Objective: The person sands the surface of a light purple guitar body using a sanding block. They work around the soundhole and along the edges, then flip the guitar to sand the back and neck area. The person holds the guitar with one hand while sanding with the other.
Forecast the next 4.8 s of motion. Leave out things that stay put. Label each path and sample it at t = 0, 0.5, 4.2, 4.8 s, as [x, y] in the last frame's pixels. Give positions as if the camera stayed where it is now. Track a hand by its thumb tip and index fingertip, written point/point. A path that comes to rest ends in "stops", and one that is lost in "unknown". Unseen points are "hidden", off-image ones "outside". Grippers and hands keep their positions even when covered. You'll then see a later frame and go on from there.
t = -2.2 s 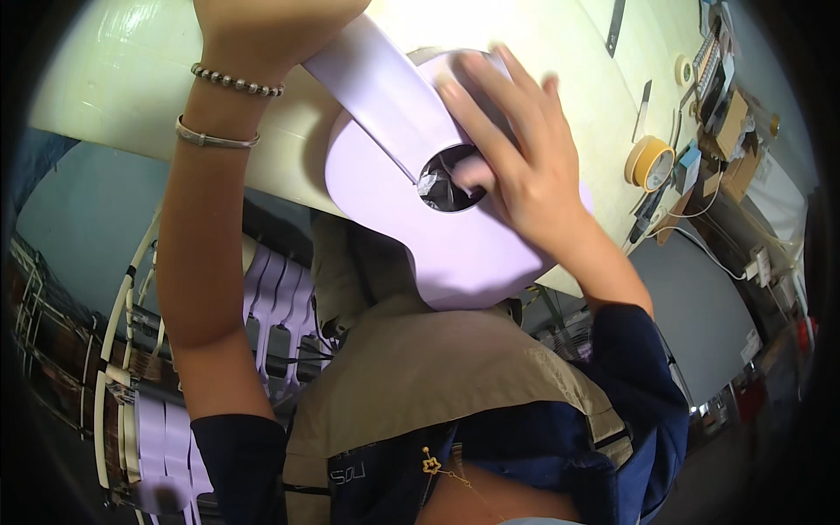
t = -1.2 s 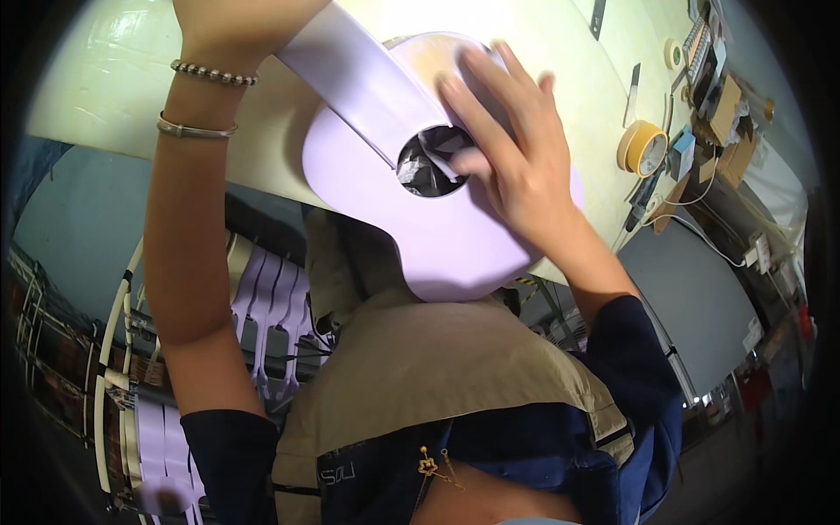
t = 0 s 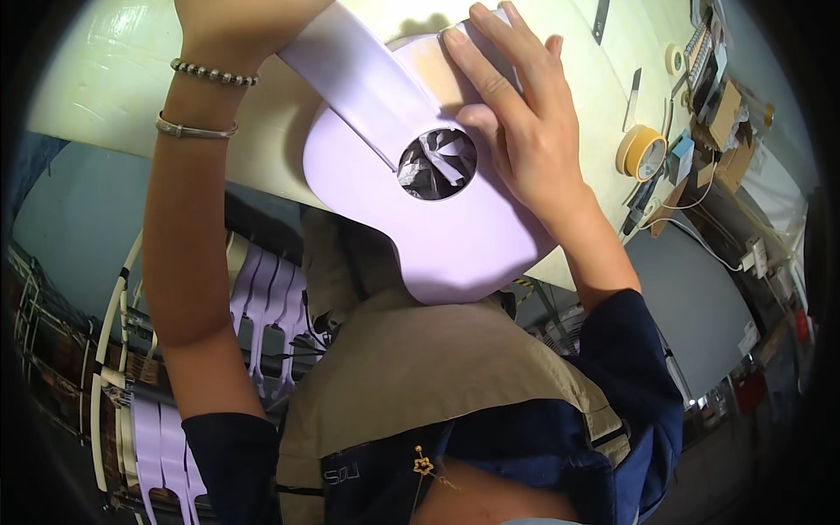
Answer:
light purple guitar: [429, 168] [431, 170] hidden [449, 214]
light blue folded sandpaper pad: [482, 47] [506, 119] [507, 164] [491, 146]
right hand: [447, 132]/[453, 53] [450, 187]/[462, 109] [498, 195]/[506, 136] [523, 182]/[540, 74]

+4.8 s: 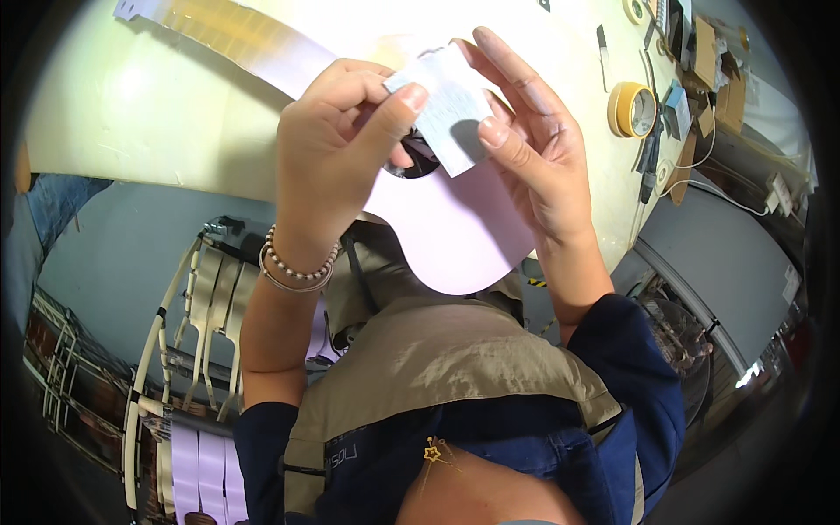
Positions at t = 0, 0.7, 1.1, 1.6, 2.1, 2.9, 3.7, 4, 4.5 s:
light purple guitar: [423, 177] [405, 154] stops
light blue folded sandpaper pad: [444, 108] [460, 93] [459, 97] [443, 84] [469, 53] [439, 76] [459, 99] [462, 99] [459, 81]
left hand: [425, 96]/[407, 116] [307, 3]/outside outside [316, 2]/outside [316, 2]/outside [317, 1]/outside [317, 1]/outside [315, 2]/outside [311, 3]/outside
right hand: [475, 128]/[474, 40] [481, 129]/[448, 97] [448, 159]/[437, 101] [447, 137]/[421, 90] [457, 103]/[442, 54] [455, 137]/[422, 98] [459, 139]/[426, 101] [461, 141]/[428, 102] [465, 120]/[441, 79]

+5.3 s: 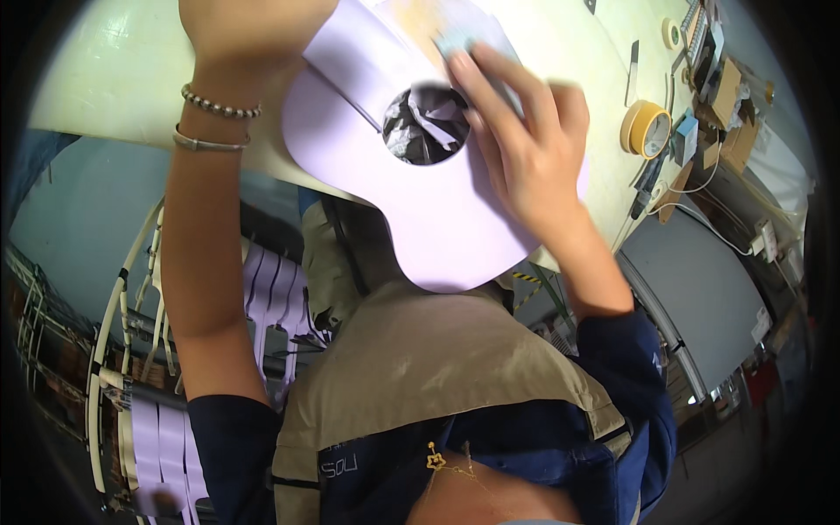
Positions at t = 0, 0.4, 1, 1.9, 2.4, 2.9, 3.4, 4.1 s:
light blue folded sandpaper pad: [480, 58] [498, 73] [490, 52] [473, 60] [616, 58] [456, 30] [454, 41] outside
right hand: [473, 116]/[459, 64] [484, 127]/[474, 76] [470, 83]/[452, 39] [460, 100]/[449, 46] [654, 104]/[615, 47] [458, 105]/[427, 39] [426, 150]/[423, 54] [406, 113]/[394, 29]

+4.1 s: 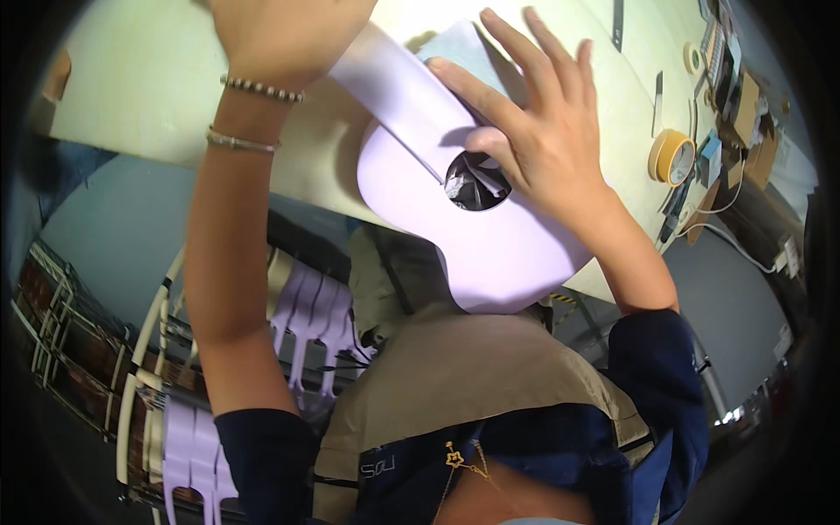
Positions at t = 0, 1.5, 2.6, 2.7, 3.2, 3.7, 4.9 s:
light blue folded sandpaper pad: [470, 63] [504, 67] hidden hidden outside outside [534, 111]
right hand: [461, 165]/[447, 88] [457, 156]/[478, 52] [476, 95]/[487, 61] [469, 97]/[481, 64] outside outside [485, 102]/[523, 69]

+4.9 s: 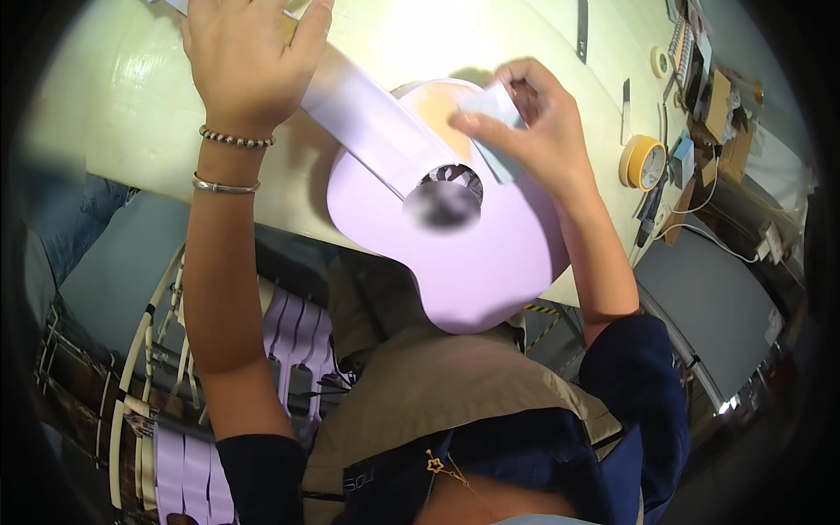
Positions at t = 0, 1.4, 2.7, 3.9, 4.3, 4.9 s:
light purple guitar: [437, 198] [435, 198] [439, 198] [437, 196] [436, 197] [406, 185]
light blue folded sandpaper pad: [496, 126] [486, 130] [495, 132] [487, 117] [481, 136] [505, 28]
right hand: [447, 120]/[485, 85] [435, 127]/[465, 68] [451, 136]/[484, 69] [450, 125]/[484, 64] [441, 142]/[469, 75] [385, 139]/[398, 52]

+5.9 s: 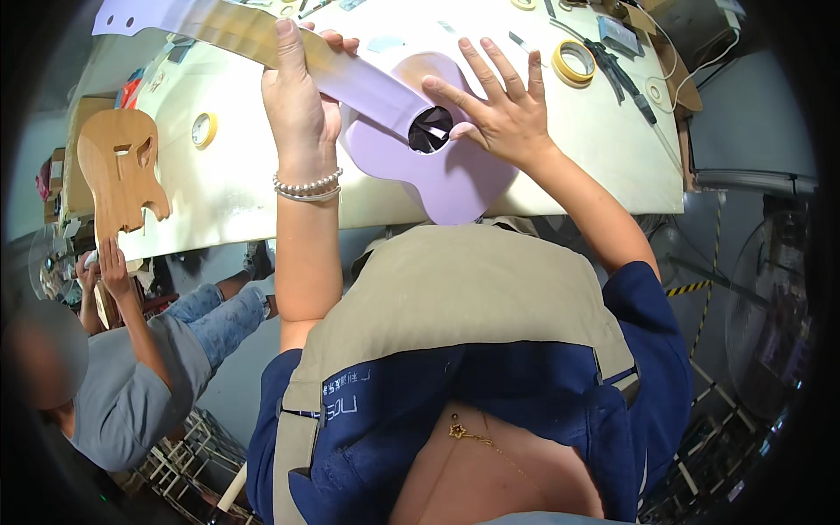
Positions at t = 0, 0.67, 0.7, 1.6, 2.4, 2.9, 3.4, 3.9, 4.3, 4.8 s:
light purple guitar: [423, 131] [429, 126] [429, 126] [417, 126] [417, 112] [418, 107] [385, 110] [376, 112] [376, 97] [354, 103]
left hand: [278, 23]/[309, 29] [285, 21]/[313, 29] [285, 22]/[313, 30] [230, 89]/[278, 71] [240, 138]/[263, 115] [255, 104]/[273, 85] [275, 109]/[281, 77] [237, 142]/[256, 124] [251, 142]/[269, 130] [256, 129]/[272, 117]

